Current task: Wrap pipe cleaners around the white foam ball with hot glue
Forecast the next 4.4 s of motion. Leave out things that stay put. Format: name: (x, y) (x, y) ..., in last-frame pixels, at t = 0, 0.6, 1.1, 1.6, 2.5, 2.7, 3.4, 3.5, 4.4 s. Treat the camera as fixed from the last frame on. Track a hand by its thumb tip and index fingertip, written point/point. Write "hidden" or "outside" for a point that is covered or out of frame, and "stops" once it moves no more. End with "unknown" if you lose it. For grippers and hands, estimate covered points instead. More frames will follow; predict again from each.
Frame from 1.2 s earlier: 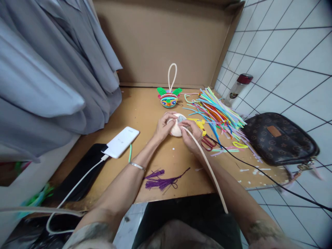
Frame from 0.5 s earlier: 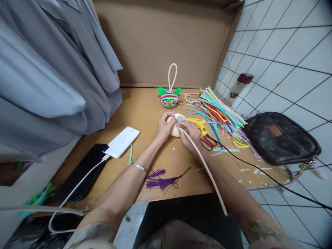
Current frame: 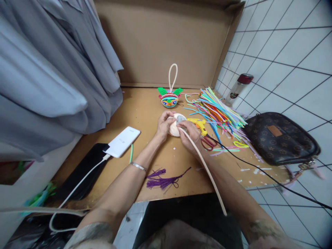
long cream pipe cleaner: (206, 166) (206, 166) (207, 166) (209, 164) (208, 161) (190, 157) (172, 166) (174, 164) (168, 166)
yellow hot glue gun: (199, 124) (199, 124) (199, 124) (199, 124) (199, 124) (199, 124) (198, 123) (199, 123) (201, 112)
left hand: (175, 120)/(171, 117) (174, 121)/(173, 120) (174, 121)/(176, 121) (180, 131)/(181, 120) (185, 132)/(180, 119) (184, 131)/(176, 117) (182, 134)/(172, 116) stops
right hand: (180, 128)/(177, 125) (180, 129)/(177, 125) (181, 128)/(178, 125) (182, 126)/(181, 123) (181, 125)/(180, 121) (182, 126)/(178, 120) (195, 126)/(204, 125) (196, 126)/(204, 125) (198, 118)/(202, 116)

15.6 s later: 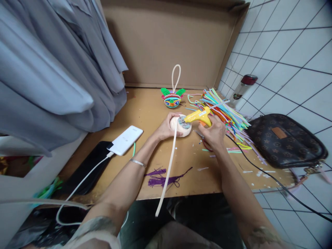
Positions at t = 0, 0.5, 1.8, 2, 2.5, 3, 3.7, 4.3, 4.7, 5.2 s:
long cream pipe cleaner: (170, 166) (170, 166) (168, 165) (165, 164) (167, 163) (204, 166) (223, 150) (216, 153) (212, 158) (204, 162)
yellow hot glue gun: (201, 116) (200, 114) (204, 123) (205, 122) (204, 123) (210, 126) stops
left hand: (183, 136)/(179, 117) (184, 136)/(179, 117) (182, 135)/(176, 116) (182, 134)/(176, 116) (182, 135)/(176, 116) (183, 135)/(178, 117) (183, 135)/(179, 117) (183, 135)/(179, 117) (182, 133)/(179, 117) (178, 120)/(179, 117)
right hand: (200, 123)/(203, 119) (199, 122)/(203, 117) (203, 126)/(208, 125) (204, 126)/(210, 125) (201, 124)/(209, 119) (183, 131)/(177, 127) (189, 125)/(186, 126) (189, 126)/(185, 128) (187, 127)/(184, 129) (185, 128)/(182, 130)

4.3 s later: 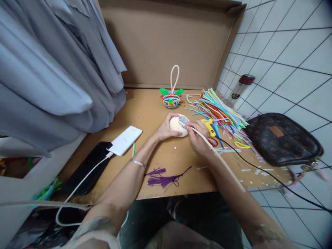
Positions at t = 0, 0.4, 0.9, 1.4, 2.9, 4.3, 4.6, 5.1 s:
long cream pipe cleaner: (215, 151) (210, 157) (202, 161) (199, 163) stops
left hand: (182, 135)/(178, 117) (181, 133)/(178, 117) (176, 120)/(177, 117) (177, 119)/(177, 117) (175, 119)/(178, 119) (176, 122)/(179, 119) (183, 130)/(181, 119) (177, 120)/(179, 119)

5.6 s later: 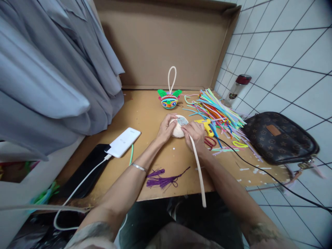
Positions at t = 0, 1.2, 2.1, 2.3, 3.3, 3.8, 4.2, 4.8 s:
left hand: (176, 121)/(177, 120) (175, 121)/(176, 120) (183, 133)/(178, 120) (183, 133)/(178, 120) (184, 133)/(179, 117) (185, 136)/(181, 117) stops

